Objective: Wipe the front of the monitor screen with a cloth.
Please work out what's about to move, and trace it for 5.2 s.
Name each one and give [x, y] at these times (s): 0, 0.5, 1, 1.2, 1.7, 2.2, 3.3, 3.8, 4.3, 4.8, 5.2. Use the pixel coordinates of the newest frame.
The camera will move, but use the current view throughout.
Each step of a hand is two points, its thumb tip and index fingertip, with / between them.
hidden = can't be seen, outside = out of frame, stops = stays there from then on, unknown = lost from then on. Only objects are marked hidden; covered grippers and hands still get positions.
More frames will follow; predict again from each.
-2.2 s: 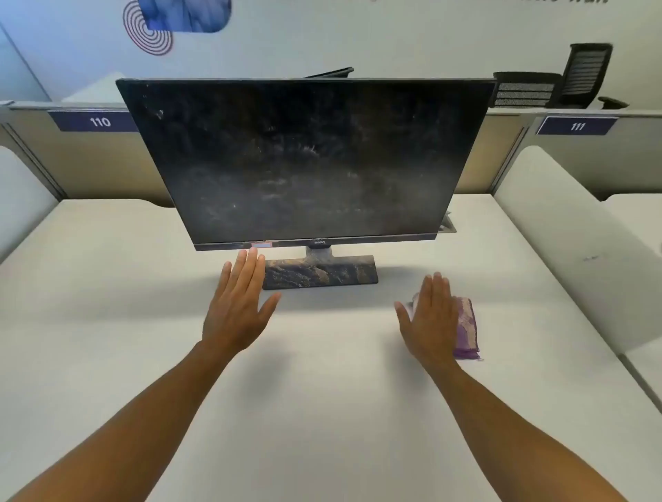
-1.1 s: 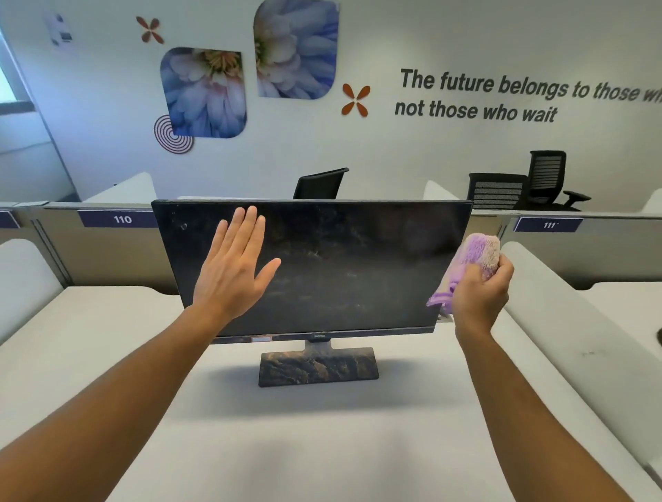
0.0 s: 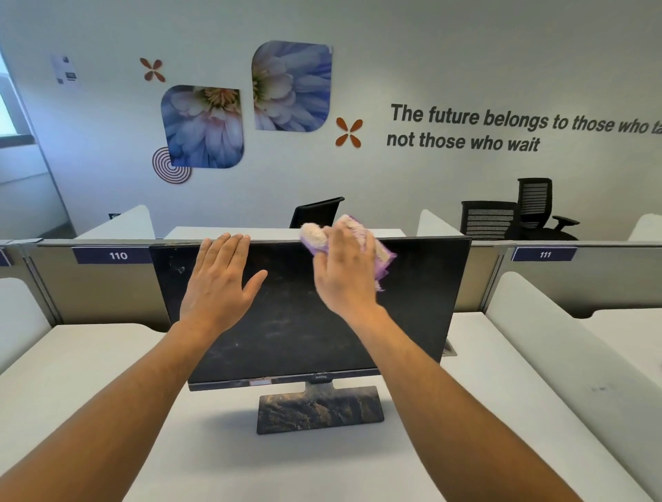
purple and white cloth: [349, 246] [407, 233] [311, 245] [329, 241] [455, 239] [371, 234] [306, 233] [328, 235] [264, 232] [274, 238] [231, 279]
left hand: [263, 269]/[244, 237] [263, 272]/[245, 237] [262, 273]/[244, 238] [261, 273]/[245, 238] [262, 274]/[246, 238] [262, 274]/[246, 238] [253, 274]/[237, 235] [230, 267]/[211, 237] [228, 271]/[212, 238] [227, 272]/[211, 239] [203, 271]/[188, 247]
right hand: [321, 250]/[323, 238] [413, 224]/[422, 215] [294, 241]/[299, 229] [353, 227]/[350, 214] [451, 239]/[470, 227] [357, 259]/[354, 226] [314, 261]/[301, 227] [317, 261]/[310, 226] [275, 238]/[279, 207] [268, 261]/[262, 230] [241, 268]/[252, 242]

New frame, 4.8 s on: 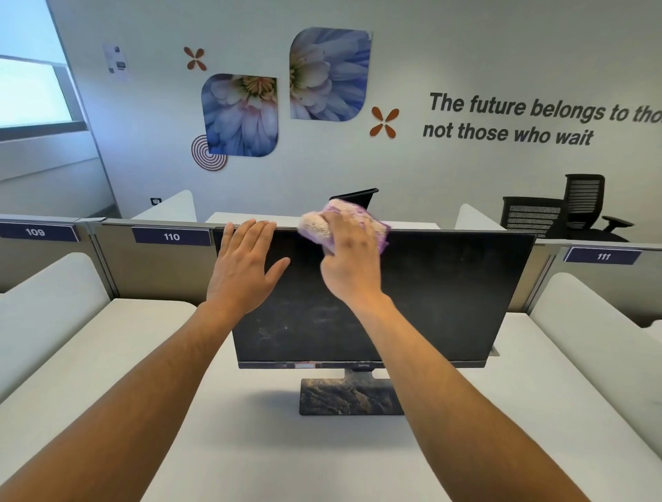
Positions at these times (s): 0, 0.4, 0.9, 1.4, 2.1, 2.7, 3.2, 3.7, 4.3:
purple and white cloth: [343, 225] [308, 261] [297, 284] [342, 212] [236, 219] [241, 225] [284, 228] [232, 209] [319, 222]
left hand: [287, 257]/[271, 224] [269, 254]/[254, 230] [311, 282]/[281, 255] [342, 229]/[347, 197] [229, 224]/[220, 208] [246, 237]/[245, 204] [298, 238]/[304, 210] [240, 224]/[234, 198] [297, 234]/[301, 203]
right hand: [328, 248]/[323, 217] [308, 253]/[318, 228] [319, 269]/[297, 270] [381, 237]/[385, 216] [374, 248]/[380, 222] [374, 252]/[381, 222] [374, 254]/[382, 219] [380, 262]/[381, 220] [382, 264]/[382, 220]

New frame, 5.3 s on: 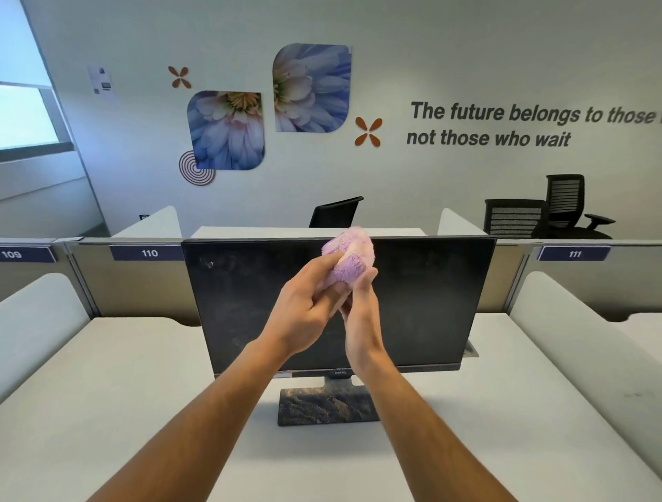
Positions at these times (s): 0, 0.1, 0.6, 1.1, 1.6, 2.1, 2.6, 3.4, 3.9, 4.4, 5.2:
purple and white cloth: [349, 259] [351, 253] [298, 233] [386, 237] [481, 233] [394, 283] [486, 281] [482, 278] [369, 312] [453, 325] [443, 332]
left hand: [345, 283]/[349, 254] [344, 290]/[351, 257] [279, 253]/[278, 226] [281, 253]/[280, 232] [317, 258]/[309, 233] [336, 257]/[335, 232] [343, 241]/[343, 229] [348, 257]/[349, 230] stops
right hand: [349, 264]/[341, 248] [333, 261]/[345, 237] [308, 251]/[297, 219] [384, 258]/[375, 226] [479, 259]/[492, 224] [386, 316]/[376, 281] [481, 282]/[509, 271] [468, 288]/[491, 265] [366, 337]/[347, 308] [426, 319]/[459, 311] [427, 319]/[459, 309]

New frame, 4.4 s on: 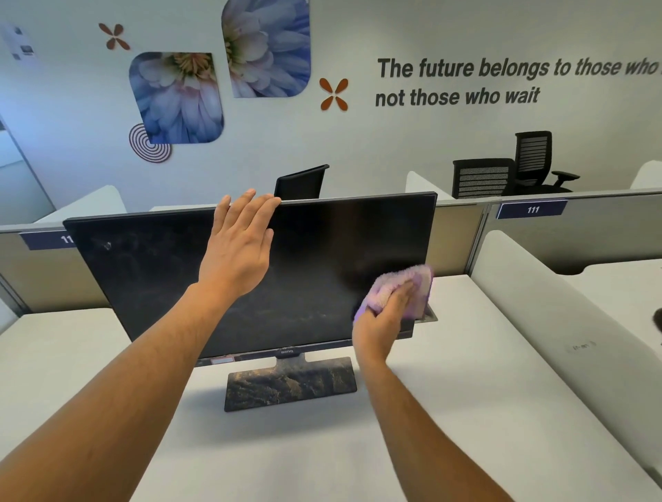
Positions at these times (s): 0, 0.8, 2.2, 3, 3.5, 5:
purple and white cloth: [397, 293] [387, 301] [404, 295] [363, 236] [247, 301] [234, 270]
left hand: [266, 228]/[271, 196] [266, 230]/[270, 197] [264, 228]/[270, 197] [190, 230]/[190, 198] [181, 235]/[190, 200] [206, 265]/[192, 230]
right hand: [369, 289]/[404, 278] [370, 288]/[404, 276] [384, 275]/[417, 267] [335, 269]/[354, 229] [259, 322]/[223, 302] [224, 309]/[216, 268]

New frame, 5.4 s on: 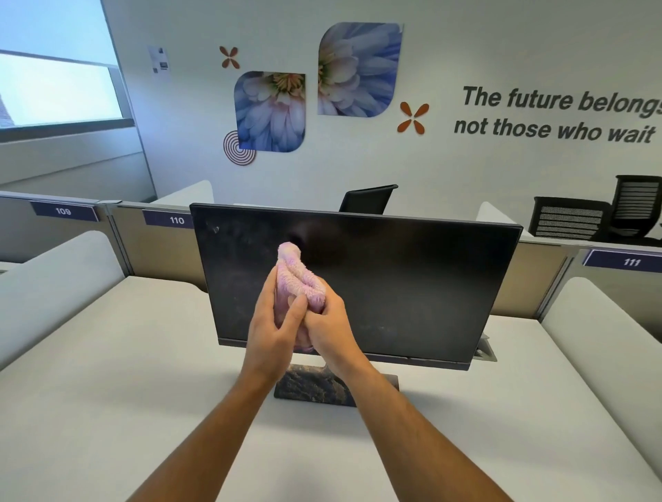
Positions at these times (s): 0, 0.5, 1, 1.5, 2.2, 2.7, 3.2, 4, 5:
purple and white cloth: [297, 288] [311, 287] [316, 250] [240, 258] [241, 232] [249, 258] [259, 224] [284, 218] [254, 306]
left hand: [305, 294]/[282, 262] [312, 288]/[301, 263] [329, 272]/[329, 250] [251, 251]/[223, 234] [255, 231]/[226, 211] [282, 252]/[238, 236] [307, 234]/[270, 205] [325, 240]/[305, 205] [270, 294]/[234, 289]
right hand: [287, 293]/[286, 272] [335, 264]/[302, 276] [374, 225]/[380, 202] [371, 245]/[381, 209] stops

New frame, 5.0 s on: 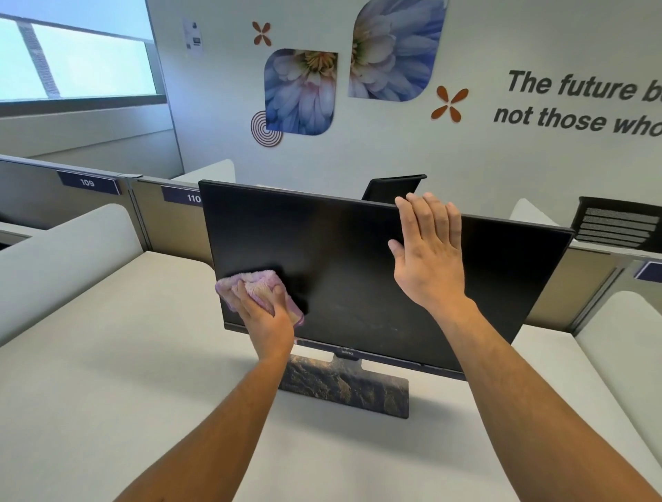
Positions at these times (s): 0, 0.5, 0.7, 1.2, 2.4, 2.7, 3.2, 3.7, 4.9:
purple and white cloth: [260, 295] [322, 291] [311, 301] [259, 303] [348, 317] [284, 300] [350, 315] [346, 353] [353, 335]
left hand: [277, 283]/[240, 274] [349, 317]/[340, 279] [328, 330]/[326, 292] [278, 289]/[241, 285] [373, 313]/[329, 295] [299, 291]/[260, 286] [365, 311]/[340, 291] [343, 334]/[337, 313] [352, 241]/[346, 192]
right hand: [392, 242]/[403, 200] [394, 239]/[407, 196] [393, 240]/[407, 197] [391, 240]/[405, 197] [396, 243]/[407, 199] [394, 244]/[405, 200] [365, 330]/[378, 313] [344, 351]/[354, 341] [344, 363]/[353, 324]

